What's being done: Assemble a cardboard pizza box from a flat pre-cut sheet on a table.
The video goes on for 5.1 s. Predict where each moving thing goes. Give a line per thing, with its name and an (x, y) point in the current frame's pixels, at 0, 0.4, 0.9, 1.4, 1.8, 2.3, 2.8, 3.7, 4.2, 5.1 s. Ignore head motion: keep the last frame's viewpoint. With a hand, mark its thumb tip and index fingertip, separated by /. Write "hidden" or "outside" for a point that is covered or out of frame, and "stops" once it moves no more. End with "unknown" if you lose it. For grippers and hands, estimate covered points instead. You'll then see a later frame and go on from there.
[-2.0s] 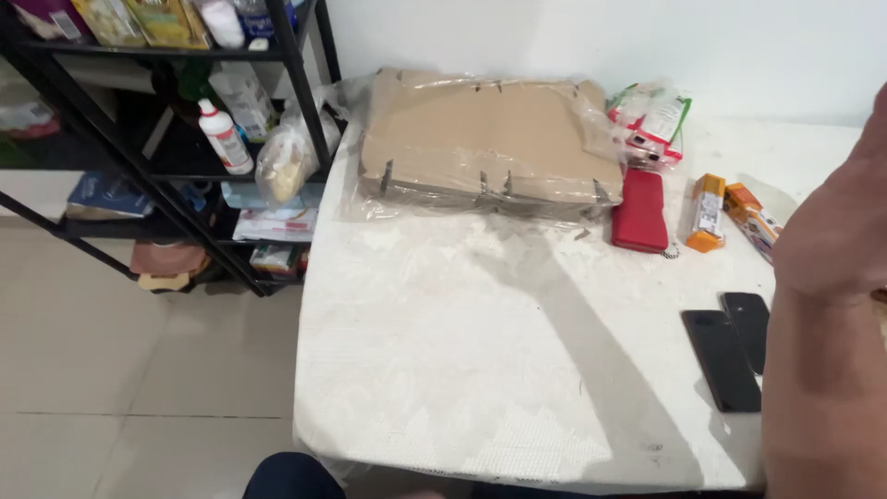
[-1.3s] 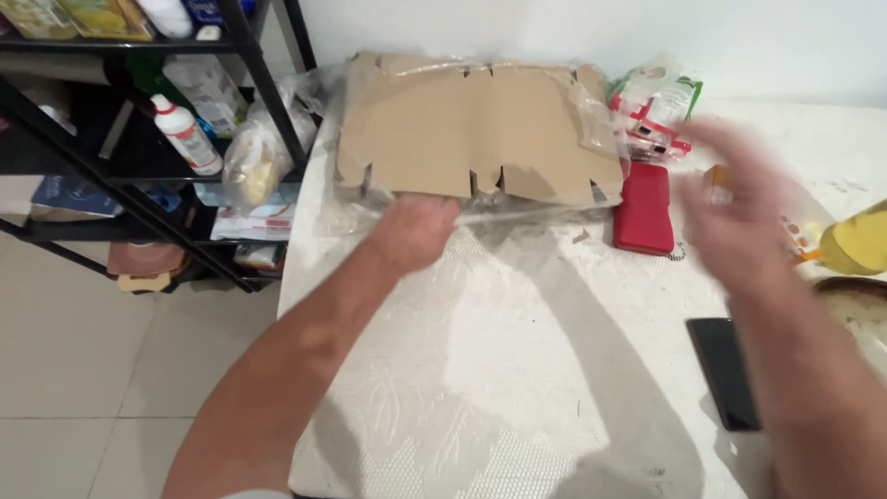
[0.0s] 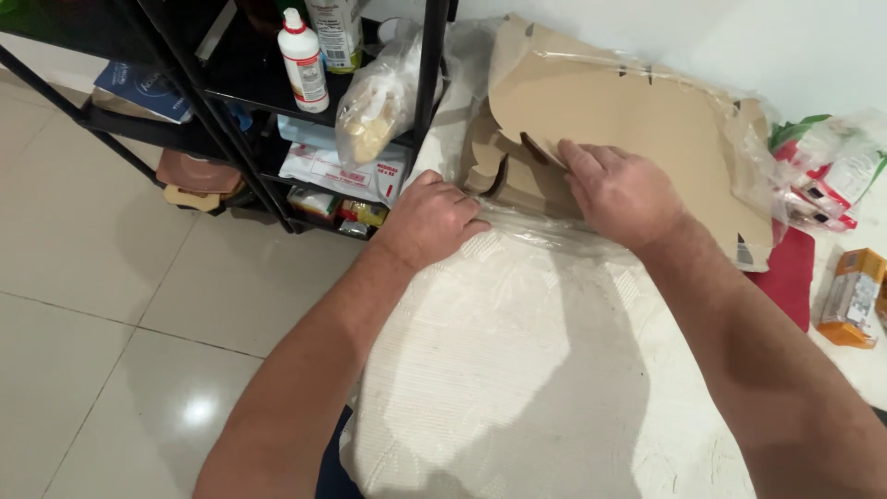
flat pre-cut cardboard pizza box sheet: (631, 146) (759, 61) outside outside outside (570, 333) (550, 385) (550, 385) (556, 343) (549, 331)
left hand: (489, 222)/(468, 213) (476, 230)/(462, 217) (485, 226)/(373, 64) (442, 281)/(450, 238) (438, 217)/(444, 168) outside (434, 232)/(401, 193) (443, 237)/(437, 194) outside/(505, 441) (506, 442)/(500, 443)
right hand: (570, 177)/(563, 148) (886, 111)/(874, 112) outside outside outside (657, 473)/(646, 469) (687, 439)/(662, 419) (690, 317)/(718, 294) outside/(573, 460) (556, 467)/(556, 461)

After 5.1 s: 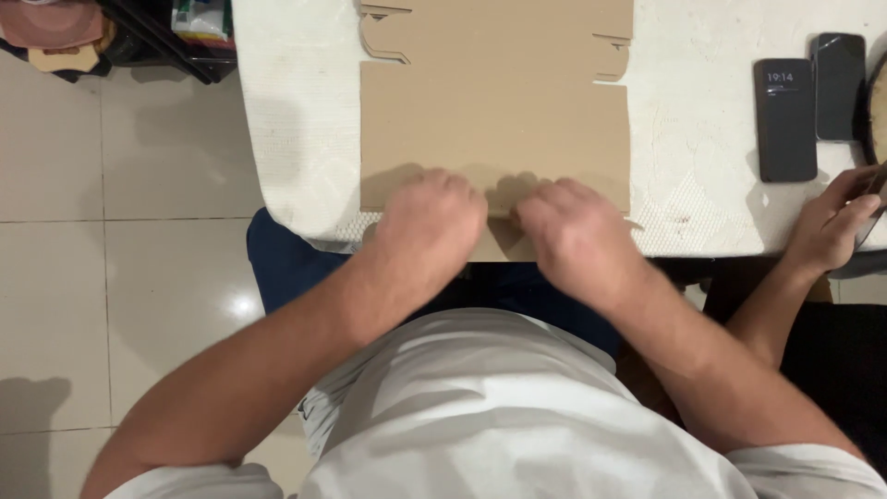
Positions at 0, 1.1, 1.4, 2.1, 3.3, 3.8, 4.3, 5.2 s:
flat pre-cut cardboard pizza box sheet: (496, 90) (493, 86) (494, 84) (484, 93) (506, 139) (497, 165) (542, 131) (535, 58)
left hand: (464, 209)/(459, 213) (438, 187)/(406, 144) (455, 201)/(427, 108) (428, 229)/(394, 142) (480, 300)/(484, 290) (325, 261)/(318, 186) (444, 193)/(433, 116) (440, 105)/(357, 21)
right hand: (519, 218)/(519, 214) (546, 187)/(574, 147) (553, 209)/(587, 151) (578, 236)/(610, 174) (649, 220)/(644, 164) (599, 264)/(582, 238) (651, 217)/(647, 217) (614, 153)/(643, 115)

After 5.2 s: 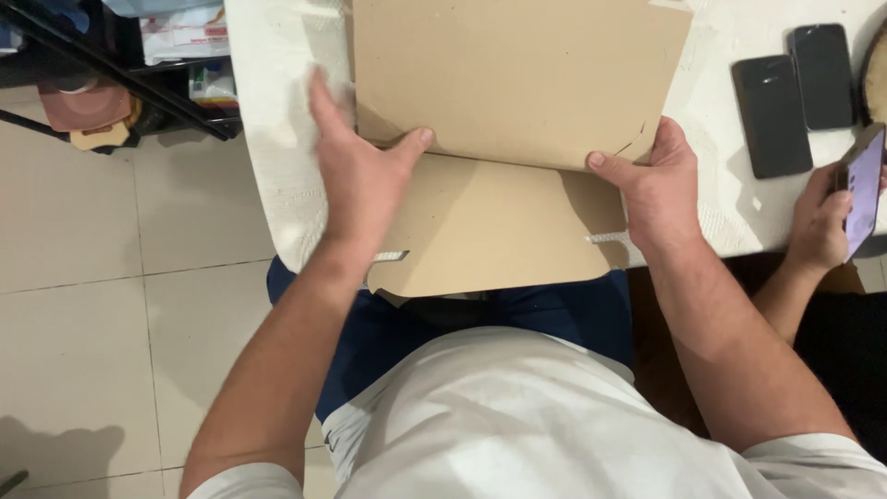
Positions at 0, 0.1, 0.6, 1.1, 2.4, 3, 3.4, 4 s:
flat pre-cut cardboard pizza box sheet: (513, 76) (510, 79) (488, 107) (495, 113) (558, 32) (544, 94) (555, 165) (507, 202)
left hand: (420, 135)/(331, 69) (431, 141)/(376, 84) (496, 180)/(498, 168) (481, 228)/(476, 192) (322, 42)/(306, 18) (398, 24)/outside (548, 198)/outside (533, 257)/(514, 94)
right hand: (598, 163)/(624, 122) (594, 165)/(621, 123) (564, 189)/(624, 122) (511, 239)/(509, 201) (702, 199)/(727, 103) (819, 55)/(846, 26) (758, 74)/(770, 44) (654, 245)/(651, 194)

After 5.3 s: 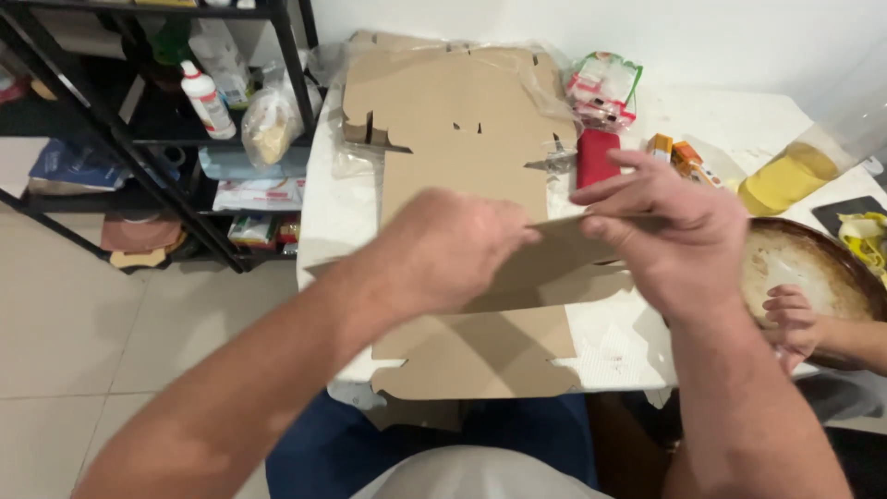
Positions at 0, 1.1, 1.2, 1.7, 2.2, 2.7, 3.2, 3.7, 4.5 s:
flat pre-cut cardboard pizza box sheet: (534, 263) (527, 240) (518, 230) (471, 241) (475, 249) (475, 260) (472, 253) (469, 249) (456, 186)
left hand: (519, 237)/(495, 256) (399, 172)/(402, 180) (398, 146)/(398, 151) (432, 283)/(426, 216) (465, 312)/(454, 251) (487, 289)/(479, 249) (486, 299)/(489, 264) (479, 279)/(477, 264) (452, 331)/(457, 355)
right hand: (582, 230)/(602, 231) (671, 158)/(681, 162) (655, 150)/(661, 149) (533, 284)/(546, 227) (515, 299)/(525, 265) (502, 353)/(503, 332) (500, 348)/(507, 333) (502, 352)/(533, 292) (479, 303)/(460, 280)

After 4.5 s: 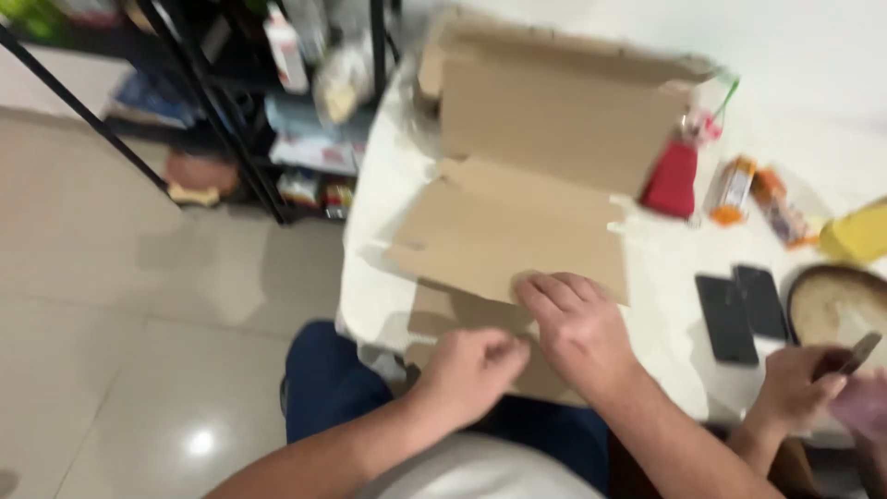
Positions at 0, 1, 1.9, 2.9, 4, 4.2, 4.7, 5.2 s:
flat pre-cut cardboard pizza box sheet: (541, 180) (499, 196) (502, 225) (521, 263) (526, 266) (523, 258) stops
left hand: (511, 330)/(510, 354) (480, 291)/(467, 269) (502, 320)/(502, 248) (432, 326)/(465, 301) (454, 310)/(446, 240) (510, 321)/(507, 255) (513, 308)/(507, 308) (498, 344)/(493, 327)
right hand: (542, 306)/(525, 278) (507, 308)/(535, 277) (551, 342)/(581, 310) (475, 324)/(475, 311) (506, 326)/(531, 292) (528, 307)/(538, 283) (523, 358)/(537, 301) (523, 332)/(528, 326)

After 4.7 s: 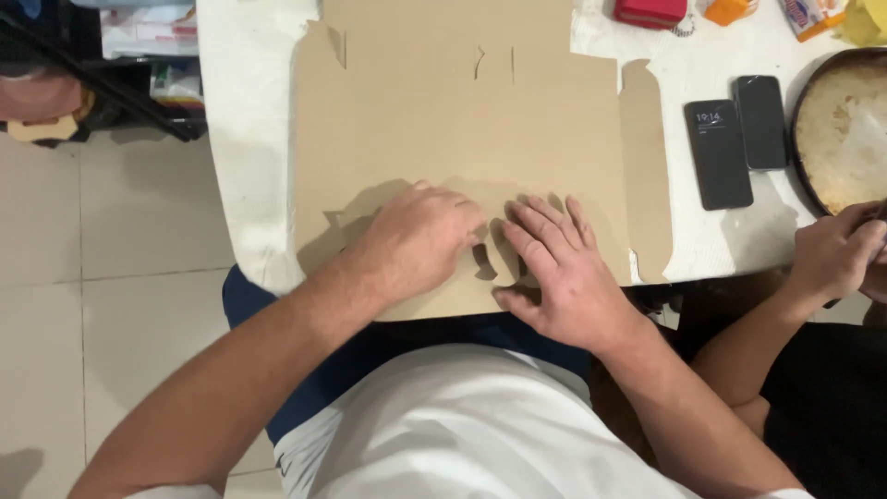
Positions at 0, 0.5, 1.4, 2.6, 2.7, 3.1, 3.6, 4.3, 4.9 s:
flat pre-cut cardboard pizza box sheet: (478, 166) (470, 163) (462, 167) (482, 225) (478, 223) (474, 223) (481, 229) (486, 234) (480, 221)
left hand: (474, 239)/(466, 240) (462, 289)/(454, 264) (452, 179)/(451, 158) (479, 189)/(479, 150) (477, 195)/(477, 146) (403, 166)/(412, 72) (383, 144)/(393, 134) (414, 236)/(398, 183) (394, 246)/(371, 188)
right hand: (498, 295)/(503, 225) (494, 261)/(499, 253) (518, 177)/(535, 130) (486, 196)/(485, 145) (485, 202)/(488, 142) (476, 165)/(487, 107) (452, 158)/(455, 125) (424, 216)/(409, 176) (425, 225)/(403, 159)

